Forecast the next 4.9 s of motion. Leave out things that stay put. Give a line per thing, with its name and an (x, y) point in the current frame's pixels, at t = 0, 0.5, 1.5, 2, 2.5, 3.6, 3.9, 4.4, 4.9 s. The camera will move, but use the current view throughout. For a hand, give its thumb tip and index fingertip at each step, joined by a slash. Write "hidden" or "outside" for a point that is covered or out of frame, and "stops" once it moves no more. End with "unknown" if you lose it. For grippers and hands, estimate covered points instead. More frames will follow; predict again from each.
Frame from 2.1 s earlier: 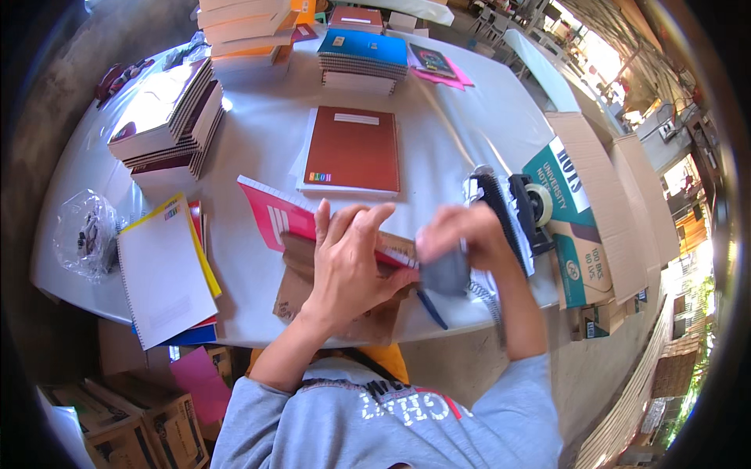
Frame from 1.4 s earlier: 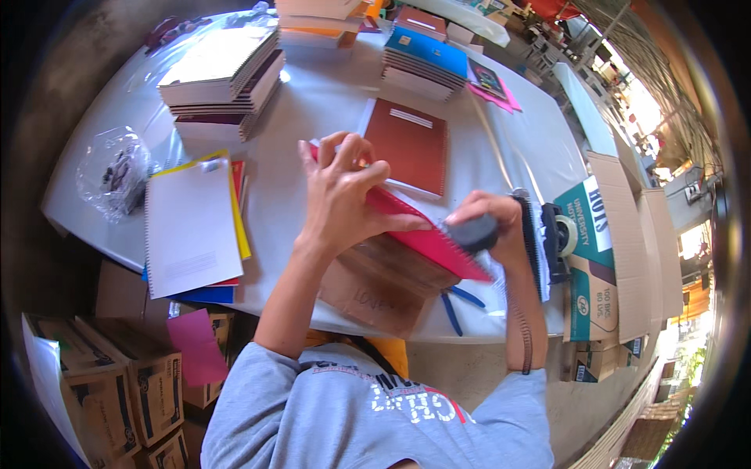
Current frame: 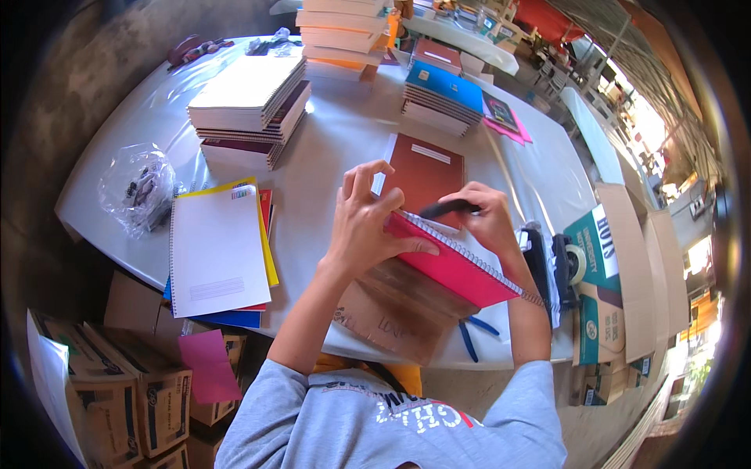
pink notebook: (437, 256) (431, 256) (434, 234) (445, 231) (457, 241) (178, 221) (198, 259) stops
brown notebook: (424, 174) (424, 174) (424, 174) (424, 174) (424, 174) (424, 174) (424, 174) (421, 182) (435, 186)
black rubber pad: (449, 209) (444, 194) hidden hidden hidden (446, 215) stops
black spiral coil: (472, 257) (447, 247) (452, 201) (362, 248) (367, 250) hidden hidden hidden hidden
left hand: (425, 251)/(396, 213) (413, 242)/(360, 189) (411, 185)/(337, 148) (329, 132)/(366, 133) (326, 180)/(353, 174) (97, 300)/(88, 291) (180, 303)/(178, 284) (396, 217)/(371, 192) (406, 240)/(387, 196)
right hand: (454, 218)/(442, 205) (430, 209)/(422, 202) (460, 241)/(459, 207) (507, 216)/(532, 164) (510, 250)/(544, 203) (253, 208)/(228, 208) (371, 205)/(353, 189) (454, 194)/(458, 199) (460, 199)/(467, 197)

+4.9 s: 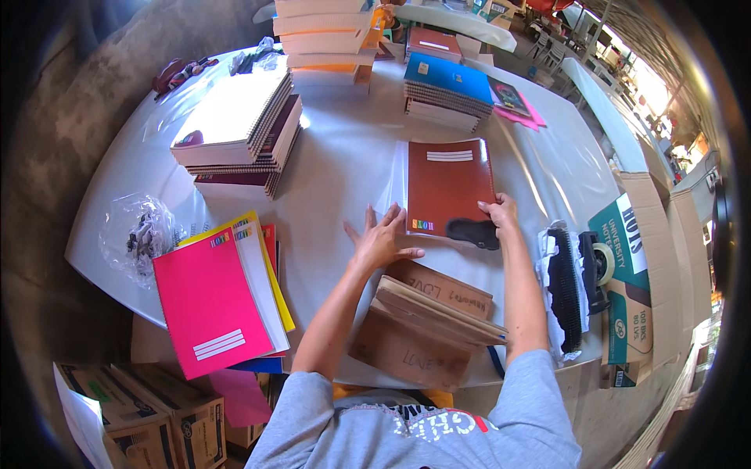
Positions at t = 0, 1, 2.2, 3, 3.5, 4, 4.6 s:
brown notebook: (449, 190) (435, 188) (440, 189) (430, 366) (426, 350) (418, 337) (458, 205)
left hand: (425, 259)/(399, 211) (418, 255)/(403, 217) (420, 255)/(407, 217) (325, 346)/(302, 304) (366, 338)/(355, 323) (369, 344)/(362, 321) (361, 261)/(359, 244)
right hand: (477, 201)/(485, 197) (468, 208)/(483, 194) (478, 195)/(498, 179) (554, 354)/(545, 345) (496, 368)/(509, 348) (451, 368)/(458, 358) (520, 308)/(542, 286)

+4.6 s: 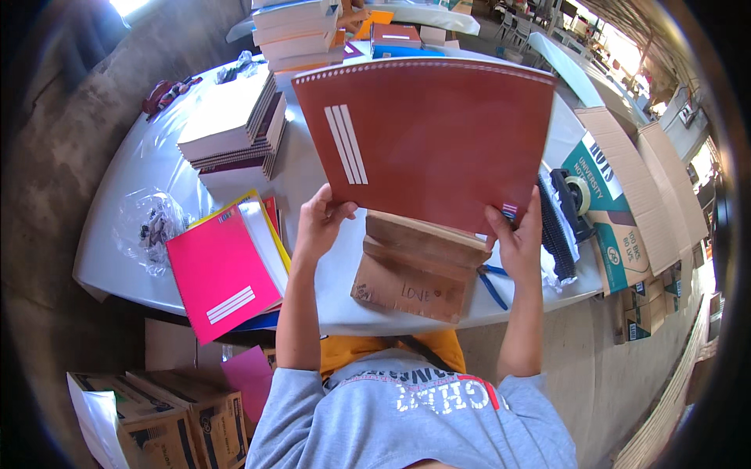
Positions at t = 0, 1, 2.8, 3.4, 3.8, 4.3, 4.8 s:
brown notebook: (425, 143) (414, 219) (412, 217) (414, 213) (415, 214) (411, 217) (404, 224)
cardboard stand: (420, 265) (420, 265) (420, 265) (420, 265) (420, 265) (420, 265) (436, 259)
black spiral coil: hidden hidden (547, 233) (545, 231) (544, 232) (543, 229) (541, 251)
left hand: (354, 204)/(351, 191) (352, 238)/(335, 213) (511, 234)/(486, 218) (517, 239)/(488, 217) (514, 242)/(488, 219) (498, 235)/(475, 214) (484, 258)/(463, 235)
right hand: (491, 208)/(507, 189) (526, 211)/(531, 202) (527, 224)/(526, 211) (521, 235)/(524, 225) (525, 233)/(520, 224) (523, 229)/(527, 216) (481, 210)/(487, 182)

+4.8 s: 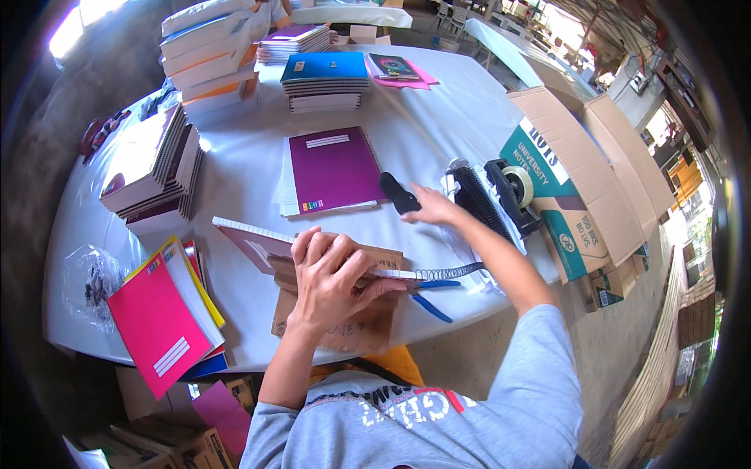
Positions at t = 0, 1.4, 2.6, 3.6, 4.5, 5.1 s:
brown notebook: (307, 258) (308, 265) (306, 263) (335, 257) (343, 246) (350, 250)
black rubber pad: (399, 195) (470, 269) (438, 237) (410, 254) (324, 220) (286, 234)
cardboard stand: (338, 299) (325, 311) stops
black spiral coil: (464, 271) (449, 280) (454, 291) (423, 281) (416, 256) (364, 243)
left hand: (396, 287)/(365, 268) (405, 280)/(371, 280) (407, 292)/(352, 225) (353, 263)/(309, 230) (346, 261)/(306, 222) (325, 247)/(272, 215)
right hand: (405, 216)/(410, 184) (429, 273)/(428, 269) (401, 249)/(391, 250) (379, 244)/(372, 240) (355, 198)/(342, 200) (319, 219)/(308, 213)

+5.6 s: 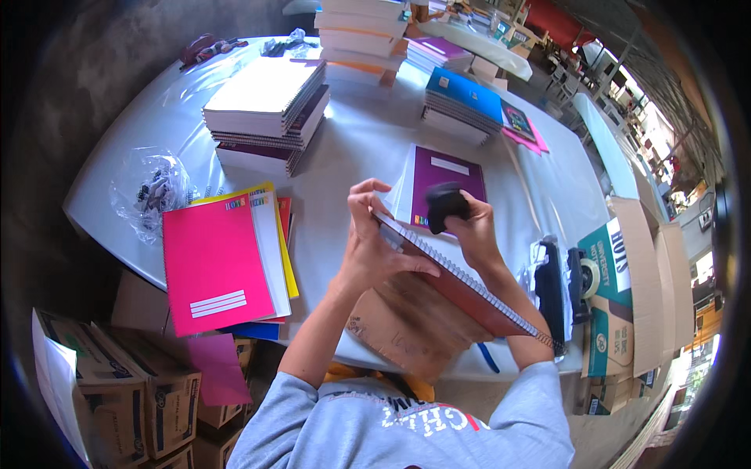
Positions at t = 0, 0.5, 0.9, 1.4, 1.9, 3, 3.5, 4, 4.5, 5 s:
brown notebook: (448, 281) (441, 280) (441, 275) (453, 222) (460, 265) (225, 197) (219, 271) stops
purple notebook: (448, 182) (448, 182) (448, 182) (448, 182) (448, 182) (448, 182) (448, 182) (446, 195) (450, 202) (452, 202)
black rubber pad: (446, 205) (407, 212) (442, 264) stops
black spiral coil: (467, 279) (455, 275) (462, 264) (492, 239) (388, 279) hidden hidden hidden hidden hidden
left hand: (436, 273)/(379, 207) (429, 261)/(376, 202) (430, 240)/(373, 205) (381, 158)/(366, 126) (360, 179)/(381, 184) (90, 246)/(95, 236) (171, 327)/(165, 314) (405, 217)/(388, 196) (419, 250)/(411, 206) (425, 248)/(408, 201)
right hand: (438, 221)/(439, 210) (417, 216)/(405, 210) (464, 272)/(473, 233) (482, 254)/(463, 218) (521, 274)/(528, 247) (314, 217)/(320, 91) (379, 246)/(349, 221) (478, 209)/(481, 212) (478, 213)/(481, 218) (483, 216)/(482, 217)

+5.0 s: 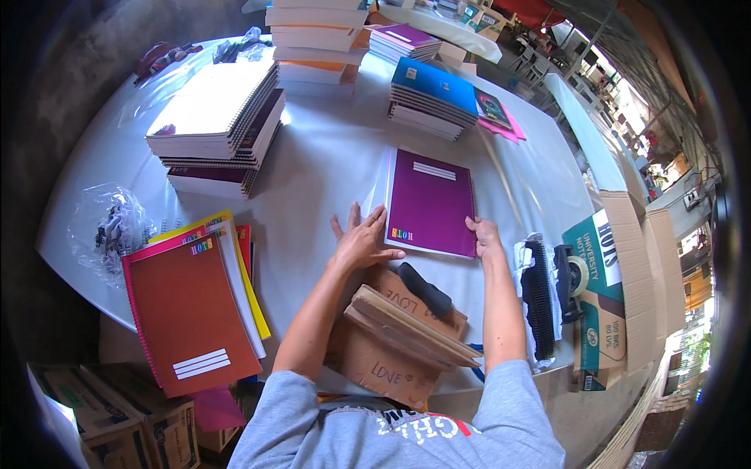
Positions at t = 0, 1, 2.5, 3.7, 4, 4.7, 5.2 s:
purple notebook: (431, 203) (432, 203) (465, 188) (428, 408) (394, 369) (398, 351) (460, 256)
left hand: (404, 262)/(382, 210) (395, 256)/(381, 212) (411, 174)/(429, 182) (311, 341)/(296, 263) (328, 330)/(321, 310) (346, 338)/(341, 324) (356, 274)/(343, 249)
right hand: (465, 216)/(463, 217) (467, 217)/(468, 218) (481, 212)/(476, 197) (474, 372)/(459, 355) (464, 371)/(471, 337) (414, 381)/(424, 375) (492, 325)/(489, 325)

